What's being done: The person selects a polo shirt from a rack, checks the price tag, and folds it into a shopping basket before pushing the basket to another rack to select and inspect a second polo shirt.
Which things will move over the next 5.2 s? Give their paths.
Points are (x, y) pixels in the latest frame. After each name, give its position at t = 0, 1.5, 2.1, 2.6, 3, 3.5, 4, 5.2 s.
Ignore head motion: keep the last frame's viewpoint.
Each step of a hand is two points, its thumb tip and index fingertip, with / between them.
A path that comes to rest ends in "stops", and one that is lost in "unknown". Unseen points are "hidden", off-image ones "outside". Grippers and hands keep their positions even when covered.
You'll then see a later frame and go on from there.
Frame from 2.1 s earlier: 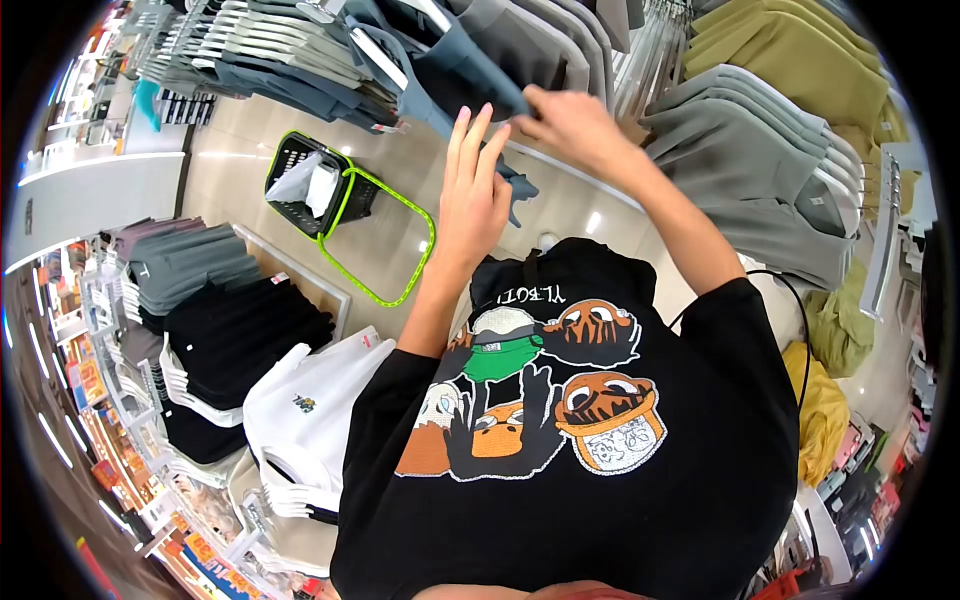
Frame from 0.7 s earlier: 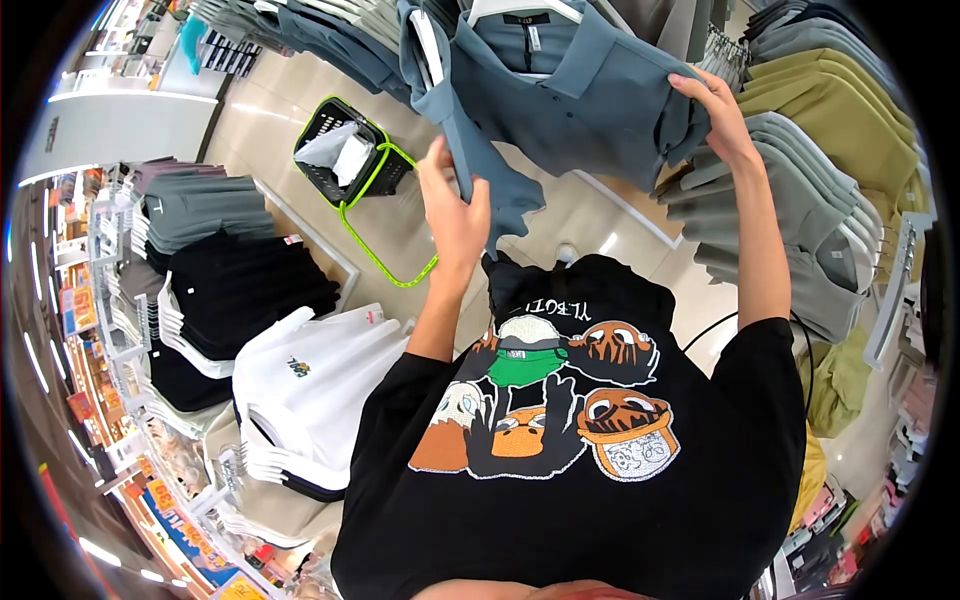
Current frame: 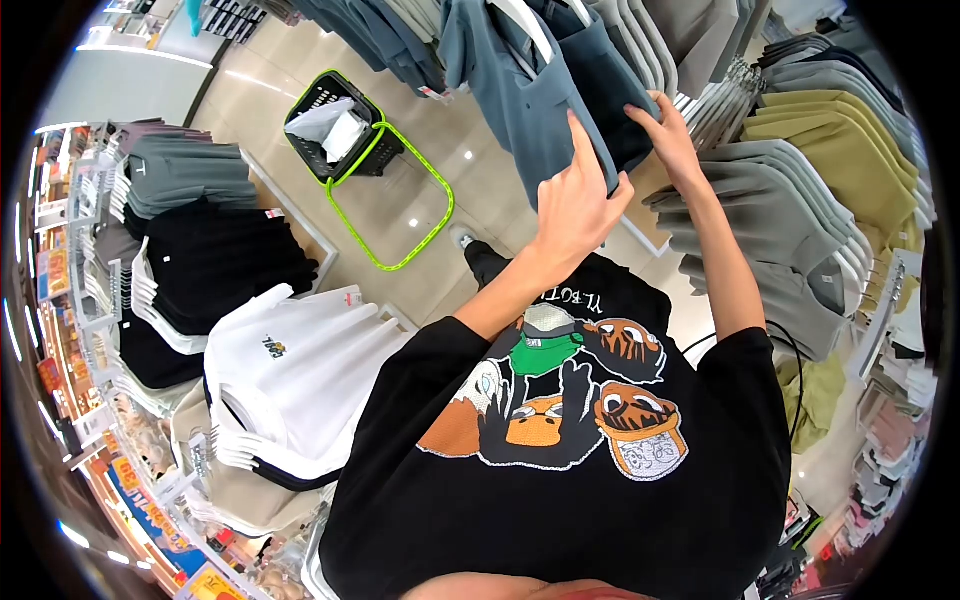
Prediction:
blue-gray polo shirt: (540, 112) (484, 149) (392, 176) (345, 171) (305, 151) (271, 166) (255, 145) (245, 163)
white plastic hanger: (518, 18) (433, 26) (239, 120) (180, 184) (140, 216) (111, 228) (95, 198) (82, 214)
blue-gray polo shirt on a hanger: (612, 90) hidden (517, 31) stops
left hand: (621, 180)/(565, 115) (343, 138)/(335, 144) (260, 225)/(274, 235) (230, 266)/(250, 261) (209, 278)/(228, 266) (196, 294)/(214, 273) (169, 265)/(184, 245) (149, 296)/(164, 262)
right hand: (627, 109)/(629, 108) (588, 62)/(573, 56) (465, 148)/(462, 131) (518, 159)/(519, 151) (560, 117)/(565, 125) (536, 114)/(528, 137) (525, 156)/(524, 148) (405, 19)/(394, 9)

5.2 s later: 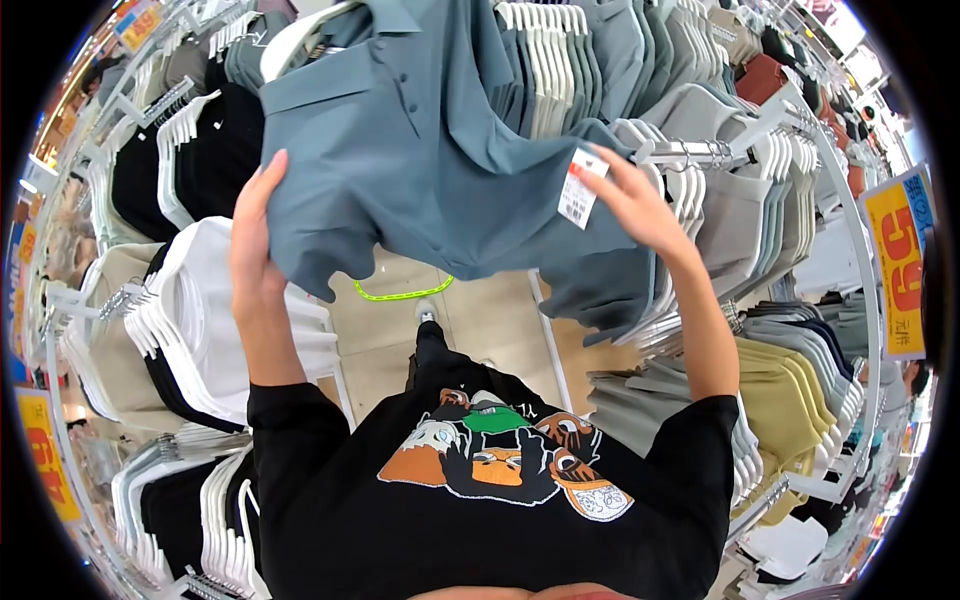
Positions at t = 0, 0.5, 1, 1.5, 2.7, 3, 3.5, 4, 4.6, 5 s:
blue-gray polo shirt: (435, 157) (473, 138) (534, 119) (544, 161) (512, 204) (493, 216) (470, 219) (516, 238) (569, 259) (562, 255)
white plastic hanger: (300, 33) (405, 32) (538, 8) outside (540, 70) (524, 95) (483, 58) (543, 156) (612, 182) (610, 195)
left hand: (274, 154)/(300, 144) (524, 150)/(503, 144) (455, 113)/(456, 90) (427, 30)/(401, 45) (395, 158)/(368, 188) (345, 171)/(343, 199) (318, 138)/(314, 168) (400, 177)/(360, 184) (489, 179)/(483, 192) (454, 236)/(452, 240)
right hand: (584, 172)/(575, 152) (506, 214)/(514, 140) (674, 168)/(667, 168) (714, 158)/(690, 162) (558, 116)/(556, 95) (592, 128)/(583, 108) (600, 160)/(586, 176) (620, 286)/(614, 295) (659, 286)/(657, 290) (662, 289)/(657, 289)

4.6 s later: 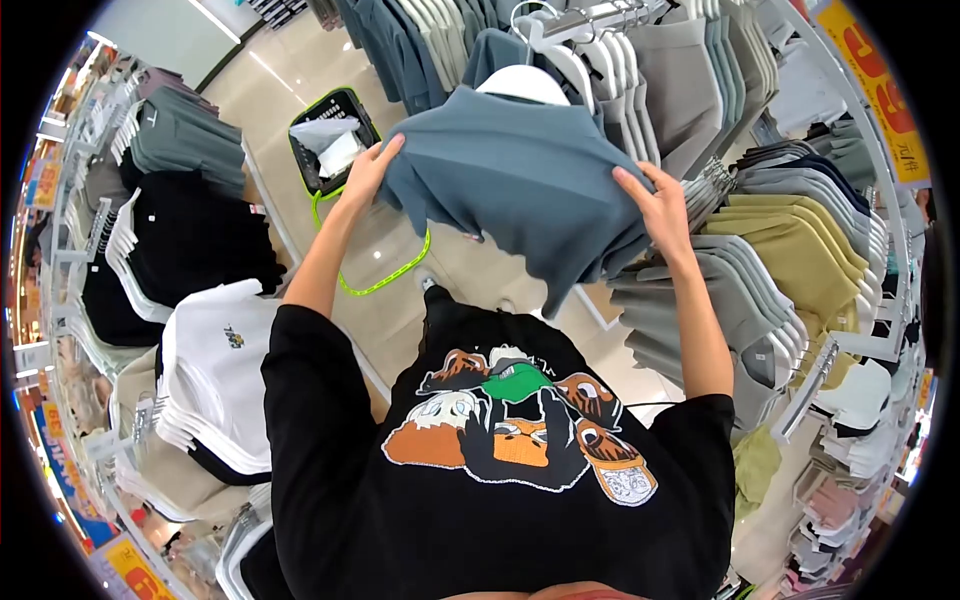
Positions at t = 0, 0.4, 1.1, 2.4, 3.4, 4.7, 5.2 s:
blue-gray polo shirt: (513, 180) (508, 177) (504, 203) (480, 256) (450, 279) (431, 289) (420, 290)
left hand: (400, 137)/(404, 152) (396, 207)/(398, 210) (422, 245)/(422, 256) (410, 324)/(425, 314) (397, 329)/(402, 344) (277, 266)/(290, 259) (267, 277)/(281, 274)
right hand: (619, 173)/(620, 177) (628, 172)/(624, 175) (558, 259)/(562, 247) (479, 306)/(460, 313) (450, 337)/(449, 312) (562, 347)/(567, 333) (555, 354)/(550, 340)

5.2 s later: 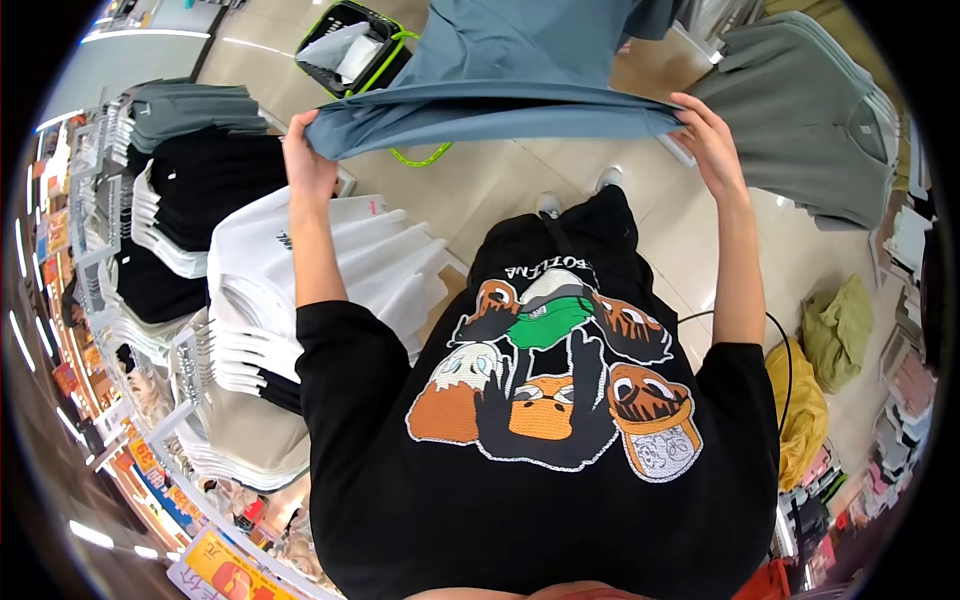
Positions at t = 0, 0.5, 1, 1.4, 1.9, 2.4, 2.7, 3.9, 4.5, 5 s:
blue-gray polo shirt: (502, 67) (497, 51) (530, 25) outside outside outside outside outside outside outside
left hand: (308, 113)/(325, 106) (306, 122)/(323, 120) (354, 118)/(366, 114) (407, 73)/(420, 74) outside outside outside outside outside outside
right hand: (682, 111)/(669, 99) (690, 104)/(683, 88) (643, 106)/(625, 101) (594, 93)/(589, 79) outside outside outside outside outside outside

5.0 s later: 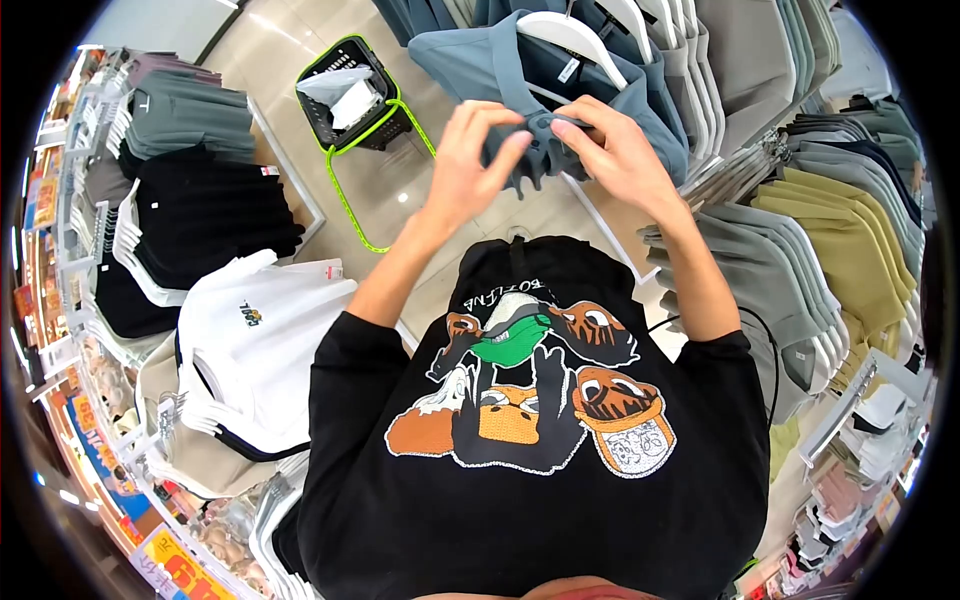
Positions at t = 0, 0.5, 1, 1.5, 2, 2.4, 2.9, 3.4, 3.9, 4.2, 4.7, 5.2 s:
blue-gray polo shirt: (537, 108) (535, 117) (538, 117) (537, 117) (540, 117) (546, 123) (556, 125) (563, 122) (569, 120) (569, 121) (563, 124) (556, 132)
left hand: (523, 142)/(513, 121) (540, 146)/(537, 138) (535, 145)/(525, 135) (534, 143)/(532, 137) (525, 123)/(525, 117) (529, 117)/(535, 115) (551, 156)/(544, 155) (550, 167)/(543, 162) (543, 129)/(550, 139) (549, 131)/(550, 135) (556, 178)/(549, 181) (541, 197)/(534, 199)
right hand: (561, 126)/(559, 119) (562, 135)/(566, 122) (550, 146)/(556, 132) (559, 149)/(555, 135) (567, 154)/(574, 132) (548, 152)/(553, 155) (565, 152)/(576, 163) (569, 164)/(583, 160) (558, 181)/(567, 167) (567, 171)/(581, 170) (571, 173)/(593, 179) (563, 192)/(590, 191)

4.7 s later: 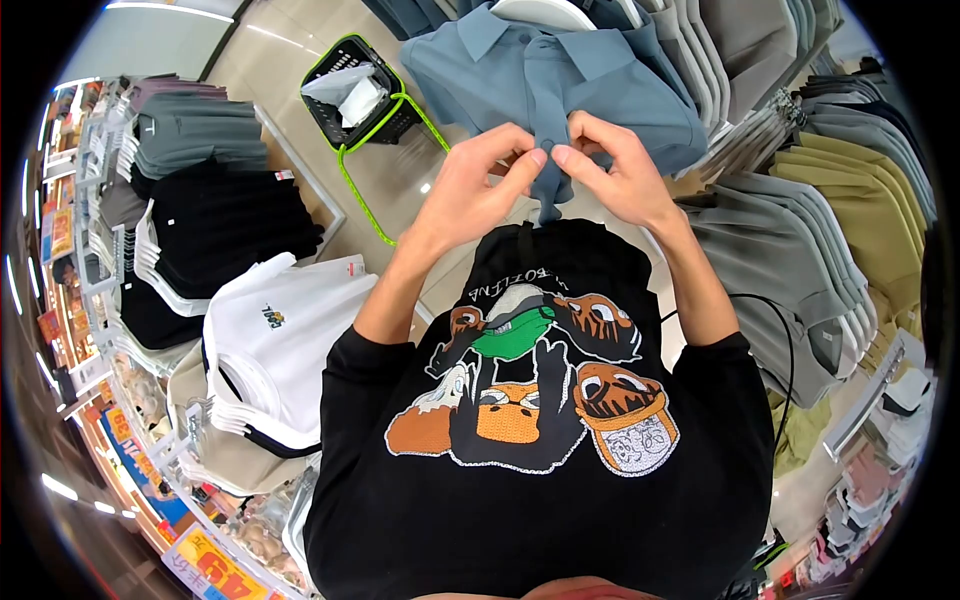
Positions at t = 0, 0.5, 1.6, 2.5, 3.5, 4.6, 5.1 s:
blue-gray polo shirt: (552, 102) (545, 111) (526, 72) (574, 168) (560, 270) (685, 175) (702, 168)
white plastic hanger: (543, 11) (543, 16) outside (613, 140) (621, 220) (779, 212) (769, 189)
left hand: (542, 159)/(538, 163) (531, 180)/(524, 183) (555, 196)/(560, 176) (519, 108)/(537, 87) (491, 140)/(523, 132) (691, 172)/(677, 171) (705, 165)/(691, 164)
right hand: (558, 152)/(584, 156) (553, 173)/(582, 169) (565, 29)/(572, 16) (621, 168)/(625, 151) (694, 340)/(678, 307) (806, 180)/(816, 170) (791, 154)/(795, 146)

